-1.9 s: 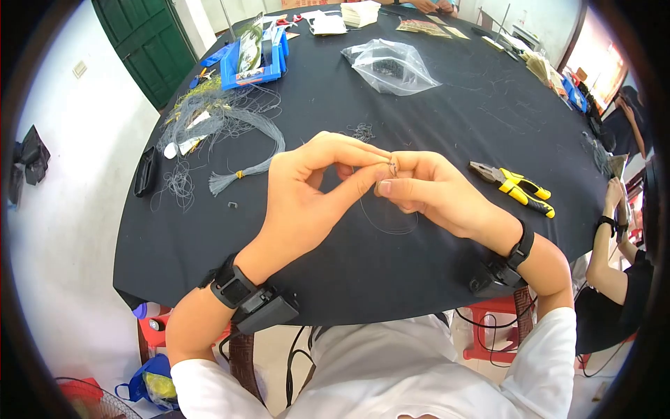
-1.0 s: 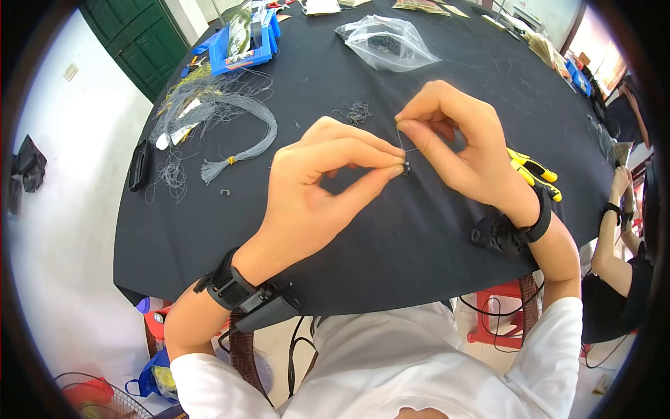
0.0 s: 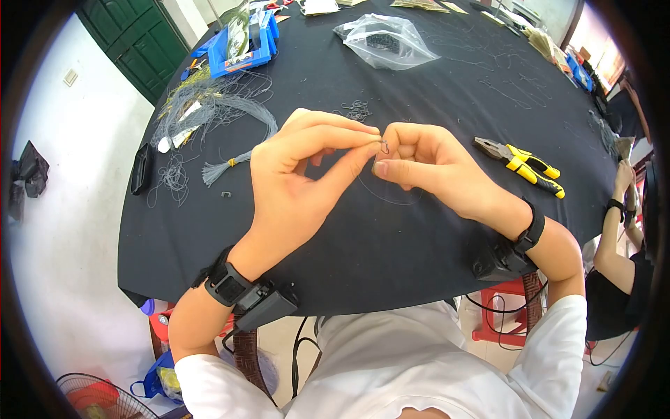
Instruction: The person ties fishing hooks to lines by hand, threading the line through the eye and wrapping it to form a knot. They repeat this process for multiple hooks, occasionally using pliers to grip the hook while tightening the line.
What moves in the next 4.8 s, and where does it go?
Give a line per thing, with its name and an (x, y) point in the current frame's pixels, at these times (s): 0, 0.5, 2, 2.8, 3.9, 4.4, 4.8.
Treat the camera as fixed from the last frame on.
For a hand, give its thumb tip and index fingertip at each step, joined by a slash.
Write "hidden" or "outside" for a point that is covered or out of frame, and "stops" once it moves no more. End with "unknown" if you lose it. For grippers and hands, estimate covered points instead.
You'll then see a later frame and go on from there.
small metal fishing hook: (384, 148) (382, 148) (403, 167) (370, 135) (380, 145) (375, 137) (394, 157)
thin gray fishing line: (377, 196) (383, 155) (397, 150) (372, 168) (363, 175) (373, 156) (406, 167)
left hand: (362, 154)/(368, 139) (371, 157)/(375, 146) (382, 175)/(389, 159) (357, 144)/(359, 129) (363, 148)/(367, 139) (362, 143)/(363, 132) (380, 164)/(386, 153)
right hand: (378, 166)/(384, 171) (404, 163)/(408, 155) (403, 136)/(411, 130) (386, 170)/(395, 171) (380, 172)/(382, 178) (393, 169)/(403, 166) (403, 138)/(409, 132)

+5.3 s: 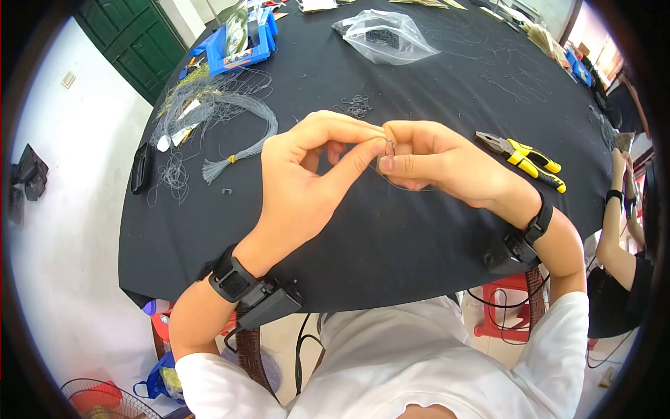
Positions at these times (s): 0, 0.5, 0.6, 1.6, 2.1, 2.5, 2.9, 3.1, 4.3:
small metal fishing hook: (389, 146) (377, 135) (371, 129) (370, 129) (342, 104) (329, 95) (307, 86) (309, 85) (357, 99)
thin gray fishing line: (398, 188) (370, 164) (375, 157) (376, 134) (389, 124) (416, 133) (431, 125) (433, 123) (423, 194)
left hand: (373, 149)/(378, 139) (364, 134)/(367, 122) (358, 130)/(360, 115) (364, 136)/(360, 127) (333, 109)/(333, 99) (319, 98)/(322, 91) (298, 90)/(303, 83) (298, 89)/(303, 81) (341, 108)/(340, 92)
right hand: (381, 164)/(393, 168) (383, 172)/(383, 175) (396, 165)/(395, 171) (396, 144)/(406, 142) (445, 157)/(456, 155) (514, 193)/(524, 196) (555, 205)/(563, 207) (559, 202)/(565, 204) (386, 120)/(371, 111)

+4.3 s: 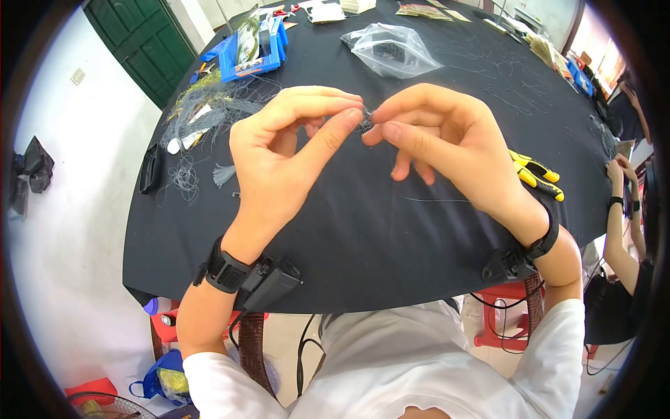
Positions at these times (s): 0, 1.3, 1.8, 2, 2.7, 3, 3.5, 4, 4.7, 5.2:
small metal fishing hook: (366, 112) (388, 125) (386, 122) (390, 126) (396, 135) (391, 127) (384, 133) stops
thin gray fishing line: (424, 199) (423, 194) (417, 191) (416, 190) (423, 197) (418, 191) (421, 184) stops
left hand: (351, 120)/(351, 105) (370, 142)/(374, 123) (368, 140)/(372, 120) (371, 143)/(377, 125) (365, 144)/(378, 128) (373, 141)/(375, 124) (362, 142)/(370, 118) (368, 148)/(374, 123) stops
right hand: (392, 131)/(379, 123) (401, 133)/(397, 127) (404, 138)/(398, 122) (405, 136)/(403, 125) (404, 148)/(402, 136) (407, 139)/(403, 125) (397, 151)/(398, 139) (393, 150)/(393, 140) stops

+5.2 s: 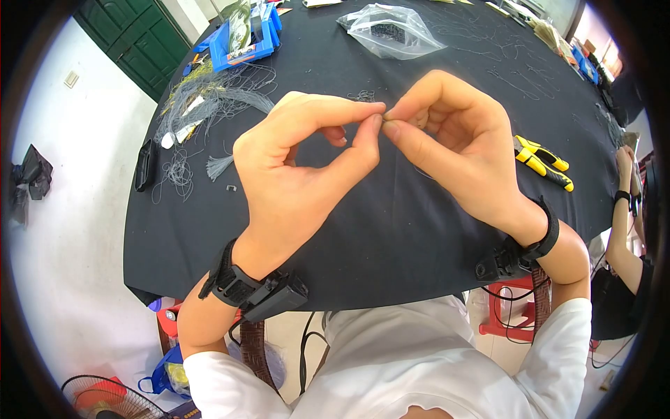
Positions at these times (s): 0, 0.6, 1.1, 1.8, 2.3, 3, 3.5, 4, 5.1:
small metal fishing hook: (383, 116) (383, 111) (380, 111) (380, 113) (346, 104) (381, 131) (389, 132) hidden hidden
thin gray fishing line: (425, 175) (419, 174) (419, 181) (430, 178) (392, 89) (438, 108) (457, 95) (605, 110) hidden
left hand: (365, 134)/(371, 106) (363, 131)/(373, 103) (356, 126)/(359, 104) (364, 131)/(362, 109) (343, 109)/(343, 105) (373, 136)/(374, 133) (380, 140)/(382, 130) (389, 157)/(394, 139) (385, 146)/(401, 163)
right hand: (396, 132)/(395, 121) (397, 120)/(393, 111) (398, 121)/(393, 110) (401, 126)/(392, 107) (422, 90)/(414, 85) (498, 55)/(487, 48) (531, 71)/(533, 71) unknown

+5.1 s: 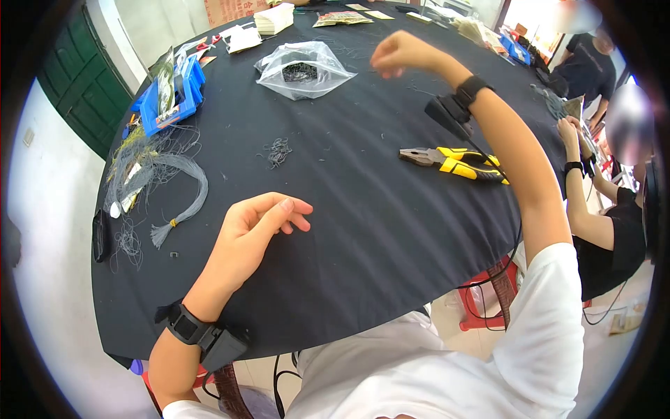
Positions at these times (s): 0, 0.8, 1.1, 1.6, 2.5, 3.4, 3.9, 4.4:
thin gray fishing line: hidden hidden hidden hidden (270, 213) (254, 233) stops
left hand: (288, 202)/(311, 211) (295, 202)/(290, 244) (294, 198)/(281, 242) (293, 196)/(280, 241) (223, 189)/(205, 225) (224, 209)/(210, 215) stops
right hand: (376, 66)/(374, 65) (521, 113)/(520, 110) (513, 112)/(511, 107) (502, 103)/(501, 99) (320, 208)/(325, 207) (261, 151)/(259, 148) (255, 145)/(255, 141) (260, 151)/(263, 149)

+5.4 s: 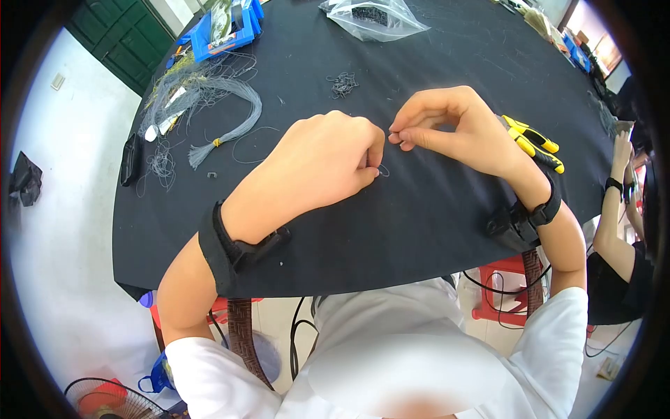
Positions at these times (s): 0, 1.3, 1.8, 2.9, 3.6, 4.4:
small metal fishing hook: (397, 137) (395, 144) (398, 131) (397, 123) (395, 139) (395, 139)
left hand: (371, 171)/(366, 161) (368, 113)/(372, 122) (380, 117)/(383, 120) (375, 115)/(379, 122) (372, 111)/(379, 115) (369, 109)/(377, 113)
right hand: (410, 136)/(402, 131) (402, 142)/(391, 141) (402, 129)/(387, 131) (408, 127)/(401, 120) (412, 130)/(408, 114) (409, 143)/(401, 131)

